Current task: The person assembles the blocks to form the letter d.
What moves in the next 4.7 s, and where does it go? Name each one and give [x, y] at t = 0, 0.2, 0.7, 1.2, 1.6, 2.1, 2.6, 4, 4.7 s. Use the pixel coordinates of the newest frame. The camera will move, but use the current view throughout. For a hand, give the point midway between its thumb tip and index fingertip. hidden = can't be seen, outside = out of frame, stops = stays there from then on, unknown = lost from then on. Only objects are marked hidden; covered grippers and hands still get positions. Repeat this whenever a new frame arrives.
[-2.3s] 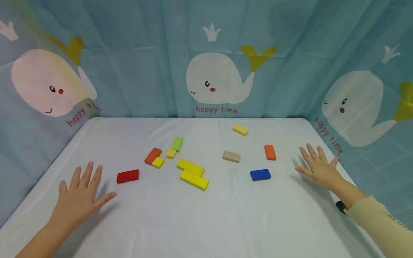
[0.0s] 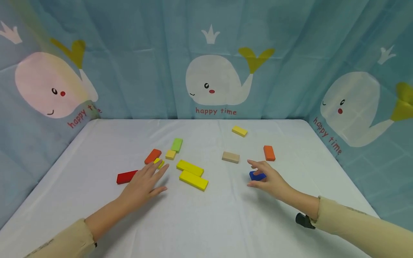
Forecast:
long yellow block: [194, 181] [194, 181] [194, 181] [194, 181] [194, 181] [194, 181] [194, 180] [210, 179] [217, 192]
left hand: [160, 179] [161, 178] [168, 174] [173, 168] [176, 166] stops
right hand: [243, 173] [237, 177] [221, 180] [209, 179] [200, 180] [195, 181] [195, 184] [212, 169] [207, 179]

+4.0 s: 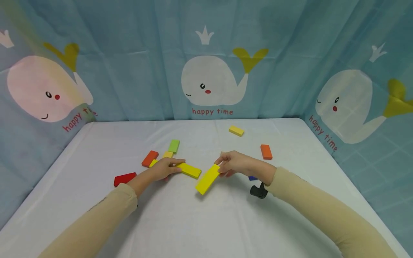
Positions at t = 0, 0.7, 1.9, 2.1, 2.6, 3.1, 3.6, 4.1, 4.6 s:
long yellow block: [208, 179] [215, 193] [212, 193] stops
long yellow block: [188, 170] [188, 170] [189, 171] [191, 171] [197, 168] [206, 166] stops
left hand: [176, 167] [176, 166] [181, 171] [184, 173] [190, 172] [197, 169] [195, 176] stops
right hand: [210, 169] [205, 180] [204, 197] stops

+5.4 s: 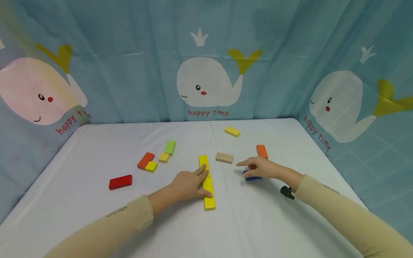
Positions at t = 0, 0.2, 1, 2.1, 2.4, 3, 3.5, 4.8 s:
blue block: [252, 176] [252, 176] hidden [224, 140] [217, 142] [205, 147] [203, 149] [203, 150]

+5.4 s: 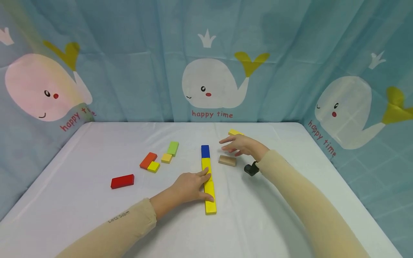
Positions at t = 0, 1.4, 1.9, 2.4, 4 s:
plain wooden block: [228, 161] [228, 160] [230, 155] [227, 143] [205, 139]
right hand: [215, 147] [222, 163] [225, 156] [224, 142] [200, 138]

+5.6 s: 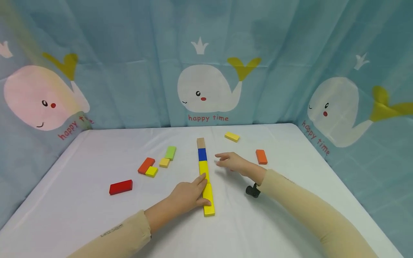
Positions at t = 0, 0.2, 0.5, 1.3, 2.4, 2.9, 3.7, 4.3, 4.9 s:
orange block: [261, 156] [261, 156] [261, 156] [261, 156] [251, 159] [242, 154] [207, 150] [193, 156] [191, 161]
left hand: [201, 194] [193, 189] [190, 172] [245, 163] [244, 161] [234, 157] [197, 154] [184, 161] [180, 166]
right hand: [209, 161] [207, 174] [201, 197] [201, 218] [203, 222] [201, 210] unknown

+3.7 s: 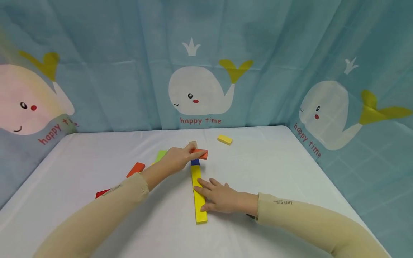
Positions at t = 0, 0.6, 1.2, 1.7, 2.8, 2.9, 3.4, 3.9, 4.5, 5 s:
orange block: [199, 154] [185, 160] [183, 165] [183, 165] [184, 166] [184, 166] [184, 166] [184, 166] hidden hidden
left hand: [190, 158] [176, 165] [172, 170] [177, 171] [175, 169] [175, 169] [178, 164] [200, 151] [222, 147] [217, 146]

